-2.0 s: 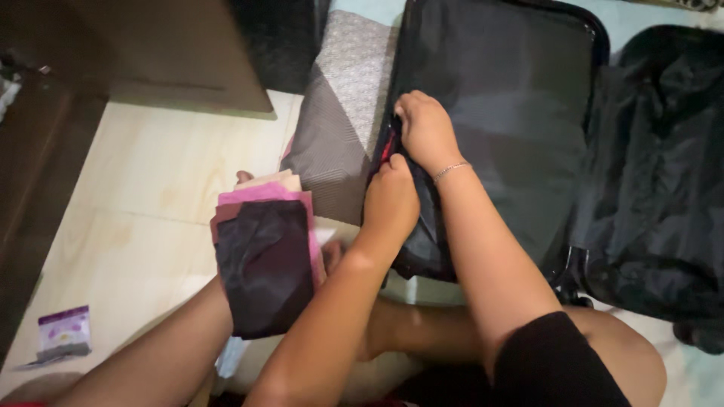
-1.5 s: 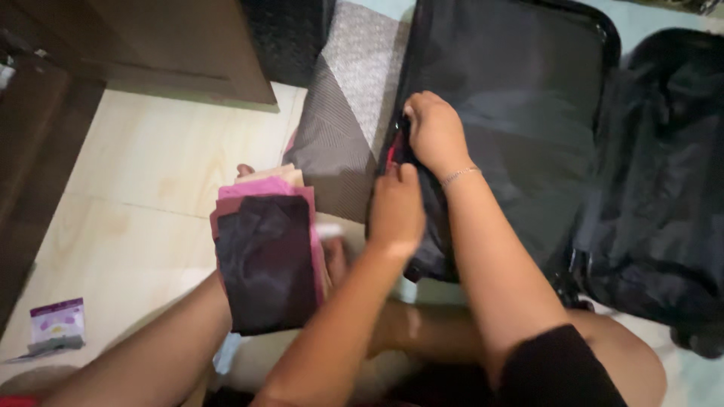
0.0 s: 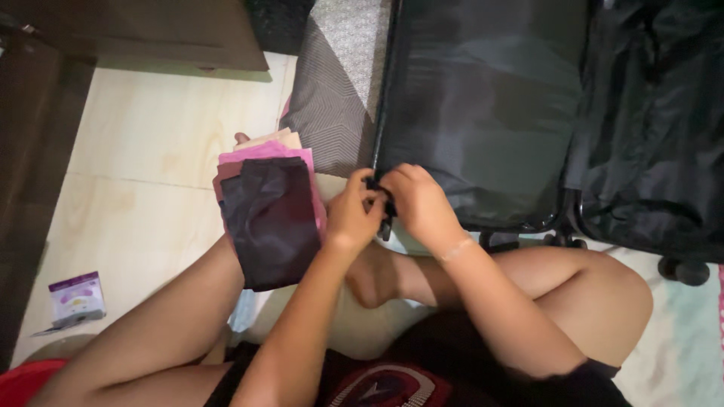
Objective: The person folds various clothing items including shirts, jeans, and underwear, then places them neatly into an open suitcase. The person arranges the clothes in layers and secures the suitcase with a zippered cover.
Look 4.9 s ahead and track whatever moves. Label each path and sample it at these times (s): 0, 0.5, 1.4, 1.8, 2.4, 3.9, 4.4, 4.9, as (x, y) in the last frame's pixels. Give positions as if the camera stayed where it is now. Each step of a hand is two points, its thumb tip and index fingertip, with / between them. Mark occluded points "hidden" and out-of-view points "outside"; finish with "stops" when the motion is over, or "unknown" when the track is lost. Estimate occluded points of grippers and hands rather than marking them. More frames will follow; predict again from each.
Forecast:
left hand: (379, 201)/(373, 178) (385, 187)/(378, 177) (378, 176)/(380, 170) (375, 177)/(374, 168) (386, 187)/(374, 171) (399, 163)/(381, 162) (403, 159)/(383, 154) (404, 155)/(383, 154)
right hand: (397, 199)/(388, 188) (421, 241)/(418, 207) (456, 212)/(471, 165) (434, 201)/(455, 159) (427, 207)/(425, 204) (392, 179)/(398, 185) (411, 214)/(414, 219) (447, 224)/(454, 228)

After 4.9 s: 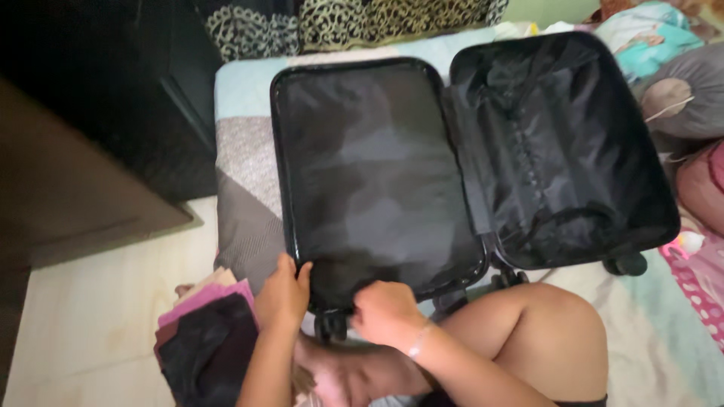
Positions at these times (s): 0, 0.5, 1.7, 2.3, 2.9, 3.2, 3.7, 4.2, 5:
stack of folded black, pink and beige cloths: (209, 345) (209, 345) (209, 345) (209, 345) (209, 345) (199, 356) (188, 348) (236, 403) (369, 184)
left hand: (308, 264)/(290, 268) (369, 296)/(363, 289) (405, 277)/(400, 275) (403, 284)/(394, 277) (166, 349)/(137, 350) (186, 361)/(178, 362) (185, 350)/(193, 351) (213, 375)/(236, 356) (346, 188)/(367, 176)
right hand: (361, 314)/(369, 315) (437, 291)/(444, 291) (450, 284)/(457, 286) (452, 276)/(449, 273) (365, 300)/(354, 295) (243, 399)/(213, 397) (231, 378)/(200, 374) outside (442, 254)/(412, 220)

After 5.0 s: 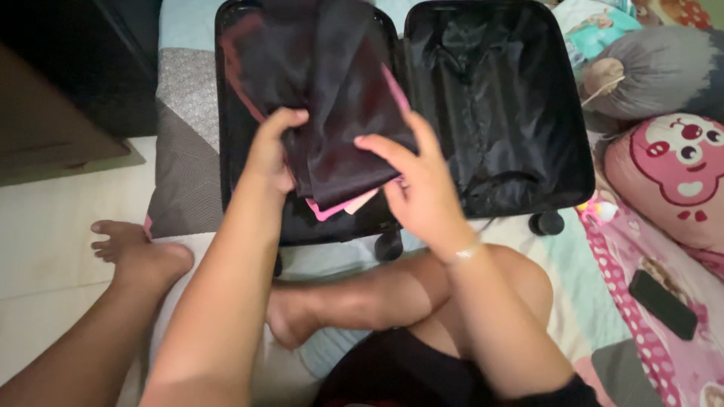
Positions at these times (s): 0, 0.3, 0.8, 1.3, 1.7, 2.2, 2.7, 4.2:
stack of folded black, pink and beige cloths: (322, 102) (326, 142) (316, 143) (305, 137) (312, 141) (313, 142) (309, 147) (317, 138)
left hand: (302, 120)/(326, 113) (306, 151)/(298, 133) (298, 155)/(294, 140) (290, 148)/(281, 135) (324, 189)/(306, 163) (299, 184)/(287, 169) (303, 192)/(292, 181) (312, 159)/(288, 136)
right hand: (394, 189)/(366, 150) (377, 210)/(354, 187) (331, 166)/(306, 135) (340, 201)/(316, 179) (331, 172)/(336, 155) (332, 196)/(318, 162) (346, 185)/(352, 144) (346, 161)/(342, 134)

